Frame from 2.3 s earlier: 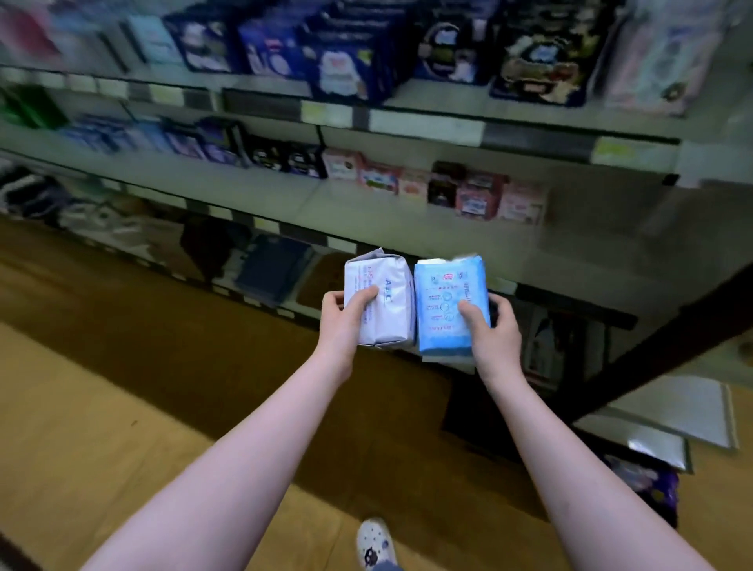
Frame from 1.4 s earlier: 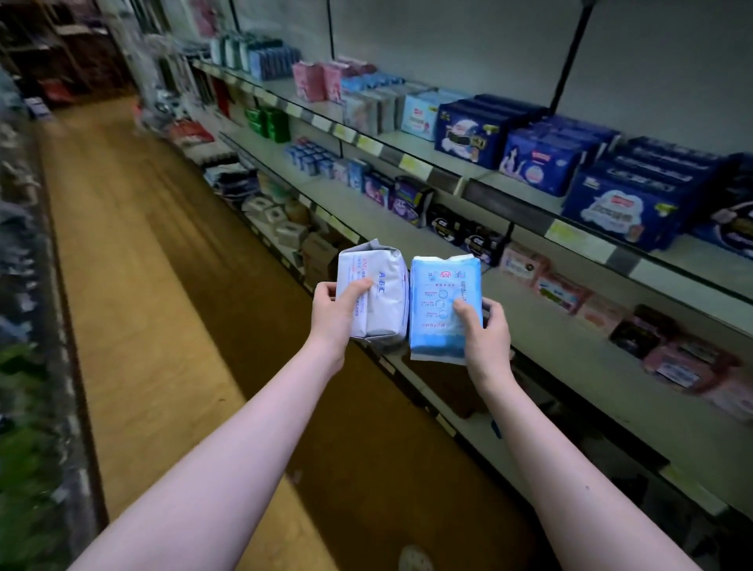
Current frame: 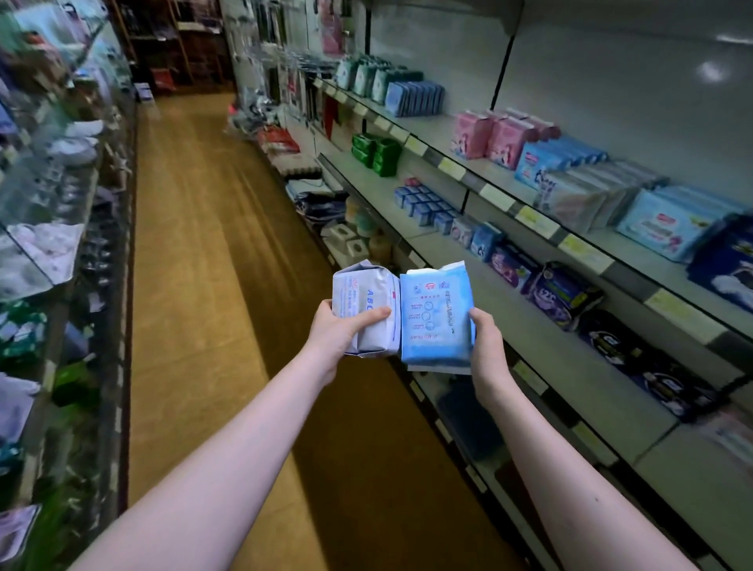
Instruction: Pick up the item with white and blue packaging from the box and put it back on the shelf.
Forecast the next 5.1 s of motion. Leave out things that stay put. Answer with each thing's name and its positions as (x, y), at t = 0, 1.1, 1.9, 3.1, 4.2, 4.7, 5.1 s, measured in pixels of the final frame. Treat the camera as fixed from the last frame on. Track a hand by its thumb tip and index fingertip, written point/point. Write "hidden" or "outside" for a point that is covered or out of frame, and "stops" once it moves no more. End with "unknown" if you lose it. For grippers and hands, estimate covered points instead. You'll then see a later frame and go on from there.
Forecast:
white ABC sanitary pad pack: (366, 310) (332, 191) (324, 162) (370, 170) (421, 205) (432, 217) (438, 220)
light blue sanitary pad pack: (437, 318) (374, 193) (352, 164) (391, 181) (450, 228) (463, 238) (474, 245)
left hand: (386, 309)/(355, 298) (348, 182)/(328, 192) (331, 159)/(323, 160) (375, 170)/(371, 169) (418, 195)/(430, 209) (432, 207)/(440, 219) (437, 213)/(441, 219)
right hand: (464, 305)/(449, 311) (385, 178)/(374, 189) (347, 145)/(356, 164) (381, 178)/(389, 186) (440, 229)/(463, 223) (457, 240)/(475, 226) (468, 245)/(489, 240)

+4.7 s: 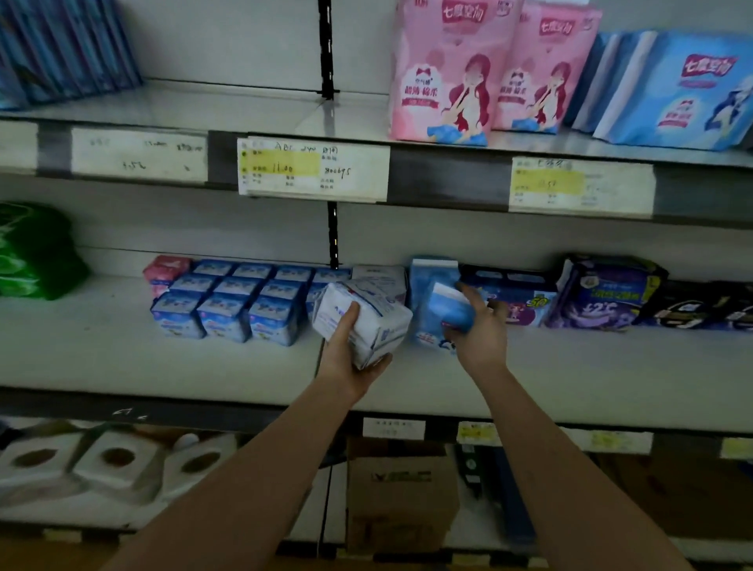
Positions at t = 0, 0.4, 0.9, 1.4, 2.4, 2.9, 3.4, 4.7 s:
white ABC sanitary pad pack: (361, 323) (362, 317) (367, 354) (324, 366) (450, 474) (328, 390) (341, 332) (368, 312)
left hand: (360, 306)/(368, 313) (367, 308)/(352, 307) (391, 352)/(373, 347) (236, 318)/(256, 359) (429, 405)/(328, 383) (286, 371)/(266, 334) (346, 341)/(331, 334) (369, 330)/(348, 322)
right hand: (447, 329)/(457, 283) (440, 318)/(465, 285) (415, 343)/(412, 344) (372, 328)/(363, 346) (544, 452)/(485, 455) (404, 366)/(409, 379) (385, 325)/(378, 327) (407, 335)/(404, 332)

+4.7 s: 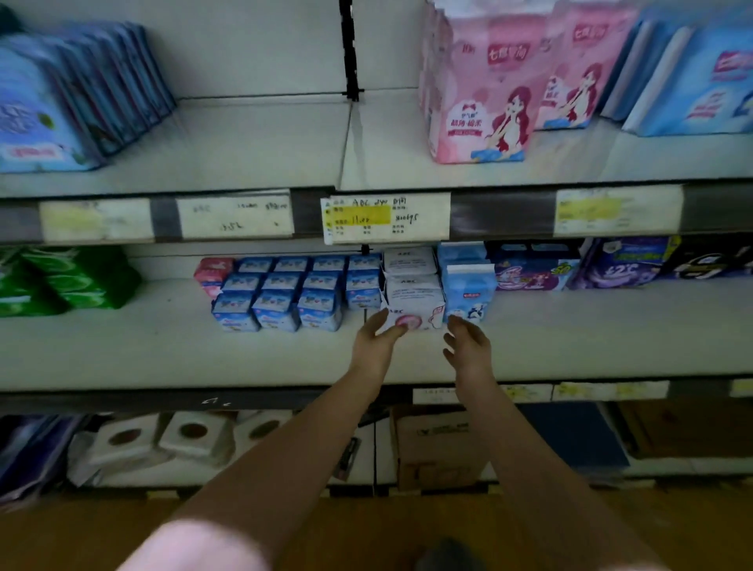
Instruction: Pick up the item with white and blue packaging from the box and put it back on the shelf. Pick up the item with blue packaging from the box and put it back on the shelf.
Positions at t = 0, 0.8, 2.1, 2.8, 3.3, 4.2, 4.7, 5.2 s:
left hand: (416, 321)/(392, 312) (505, 488)/(500, 419) unknown
right hand: (450, 322)/(446, 318) (650, 517)/(586, 487) unknown

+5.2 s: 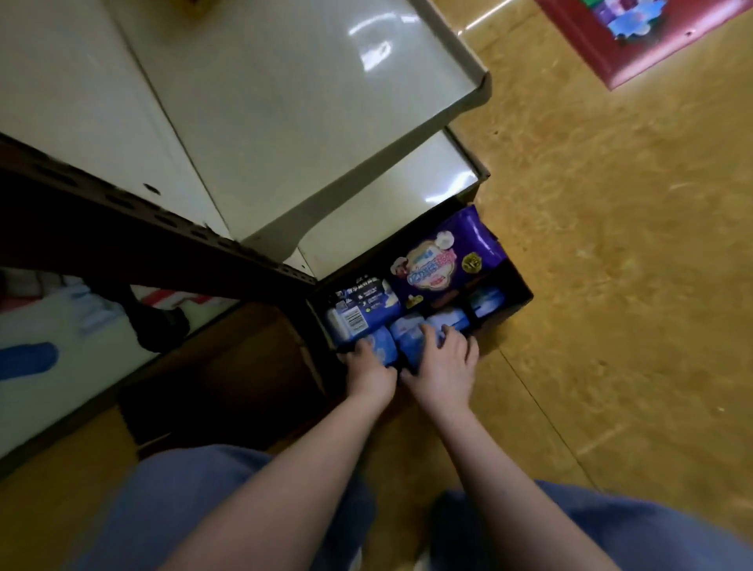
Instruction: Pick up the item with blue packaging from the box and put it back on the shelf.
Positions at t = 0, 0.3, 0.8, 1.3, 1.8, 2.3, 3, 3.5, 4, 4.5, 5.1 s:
small blue liner pack: (379, 346) (383, 337) (380, 373) outside hidden hidden hidden hidden hidden hidden hidden
small blue liner pack: (411, 339) (410, 338) (423, 378) hidden hidden hidden hidden hidden hidden hidden hidden
left hand: (390, 367)/(368, 343) (388, 352)/(370, 331) (385, 390)/(370, 349) unknown
right hand: (401, 363)/(427, 320) (404, 354)/(420, 317) (404, 399)/(432, 346) unknown

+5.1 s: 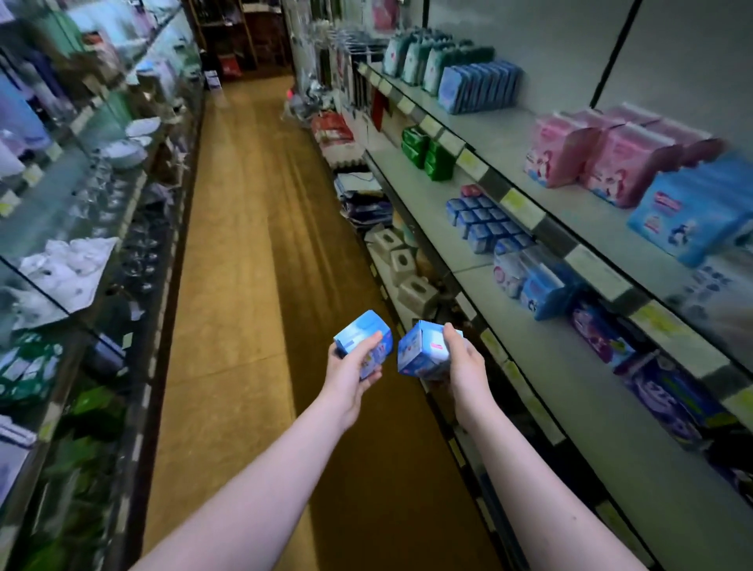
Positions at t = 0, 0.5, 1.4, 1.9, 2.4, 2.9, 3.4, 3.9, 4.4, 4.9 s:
small blue liner pack: (364, 340) (299, 232) (311, 153) (360, 137) (400, 154) (437, 198) (444, 210) (423, 189) (373, 156) (365, 168)
small blue liner pack: (425, 348) (342, 235) (335, 163) (369, 149) (412, 187) (475, 237) (487, 247) stops
left hand: (381, 336)/(361, 334) (305, 222)/(296, 229) (316, 143)/(315, 155) (361, 131)/(365, 140) (398, 143)/(411, 163) (440, 196)/(441, 201) (446, 207)/(448, 211) (428, 184)/(430, 196) (378, 139)/(379, 162) (368, 152)/(369, 170)
right hand: (443, 325)/(434, 335) (352, 214)/(348, 227) (349, 151)/(350, 161) (367, 145)/(378, 147) (409, 183)/(420, 199) (473, 234)/(472, 248) (488, 244)/(489, 255) (440, 202)/(442, 205) (380, 157)/(383, 161) (368, 167)/(382, 182)

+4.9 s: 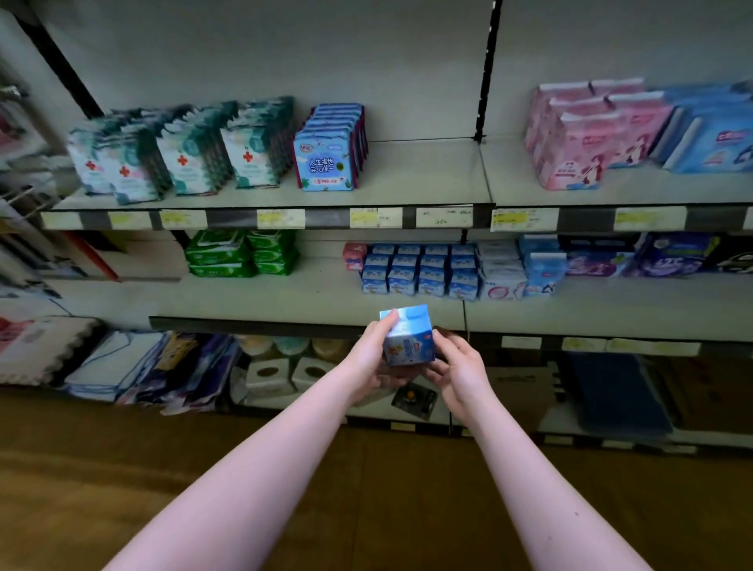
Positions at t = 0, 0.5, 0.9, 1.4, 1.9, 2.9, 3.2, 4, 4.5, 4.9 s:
small blue liner pack: (407, 336) (399, 332) (336, 305) (361, 293) (371, 292) (368, 293) (368, 293) (368, 293) hidden hidden
left hand: (396, 313)/(406, 333) (373, 312)/(370, 321) (310, 297)/(311, 302) (348, 302)/(354, 301) (366, 298)/(366, 297) (324, 297)/(332, 287) (323, 305)/(333, 293) outside outside outside
right hand: (431, 331)/(435, 328) (413, 337)/(423, 328) (355, 310)/(362, 305) (375, 291)/(370, 289) (382, 292)/(381, 291) (367, 307)/(361, 303) (382, 315)/(368, 313) outside outside outside

